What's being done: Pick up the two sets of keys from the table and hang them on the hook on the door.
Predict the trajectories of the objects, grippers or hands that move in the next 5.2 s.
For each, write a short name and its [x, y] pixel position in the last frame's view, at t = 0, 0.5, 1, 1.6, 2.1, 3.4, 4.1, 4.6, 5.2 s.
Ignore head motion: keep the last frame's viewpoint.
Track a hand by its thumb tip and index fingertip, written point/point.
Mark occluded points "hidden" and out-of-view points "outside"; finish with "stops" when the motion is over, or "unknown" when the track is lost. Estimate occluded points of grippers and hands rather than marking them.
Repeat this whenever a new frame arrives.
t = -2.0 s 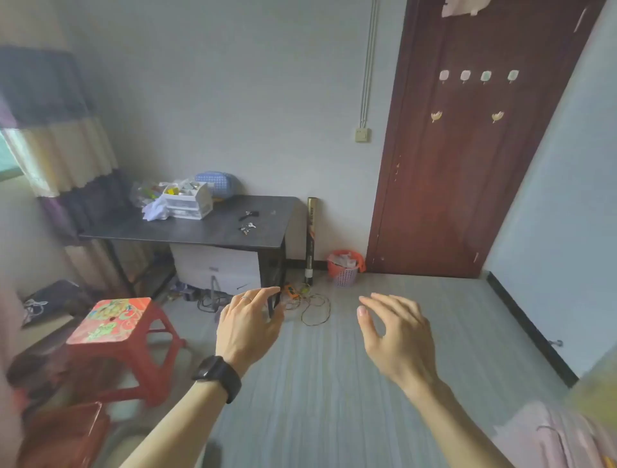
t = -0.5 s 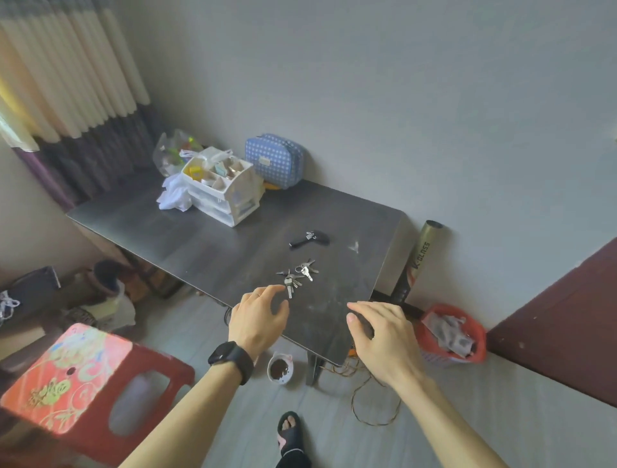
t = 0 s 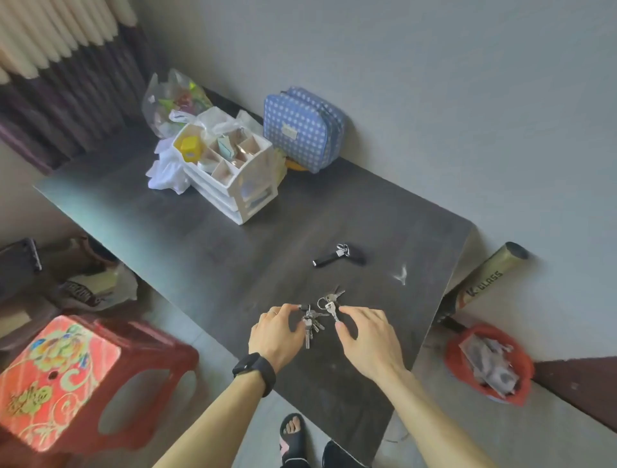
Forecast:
larger bunch of keys on a ring: [310, 323] [310, 319] [312, 304] [450, 278] outside hidden hidden hidden hidden
smaller bunch of keys on a ring: [331, 302] [322, 307] [381, 316] [532, 339] outside hidden hidden hidden hidden
left hand: [303, 321]/[298, 308] [311, 310]/[306, 308] [313, 302]/[312, 306] [460, 268]/[460, 273] outside unknown
right hand: [341, 321]/[340, 308] [329, 316]/[325, 301] [335, 301]/[333, 304] [557, 342]/[543, 336] outside unknown

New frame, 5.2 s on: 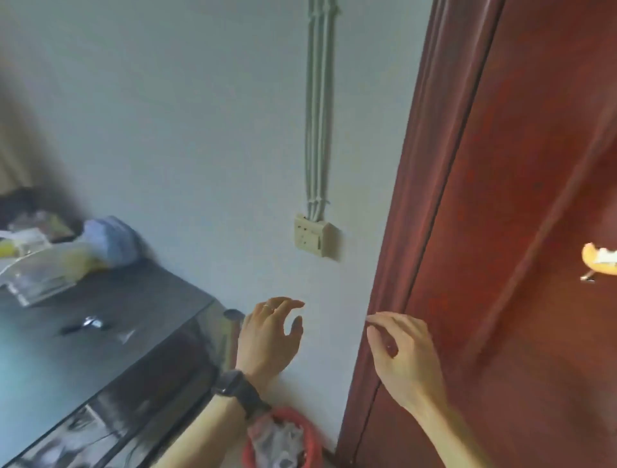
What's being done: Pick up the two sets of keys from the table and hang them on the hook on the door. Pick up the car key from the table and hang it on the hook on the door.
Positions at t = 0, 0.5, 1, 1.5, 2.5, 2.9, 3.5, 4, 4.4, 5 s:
black car key with strap: [87, 324] [87, 324] [87, 324] [87, 324] [63, 331] [75, 302] [184, 331] [444, 467] outside outside
left hand: [298, 318]/[302, 303] [18, 401]/[27, 384] outside [17, 350]/[12, 344] [35, 338]/[35, 342] [51, 270]/[62, 270] [198, 293]/[203, 297] [464, 386]/[477, 390] outside outside
right hand: [370, 335]/[364, 322] [110, 380]/[108, 368] [50, 331]/[49, 326] [65, 316]/[68, 312] [61, 315]/[59, 319] [71, 287]/[73, 286] [190, 310]/[189, 316] [460, 406]/[459, 401] outside outside

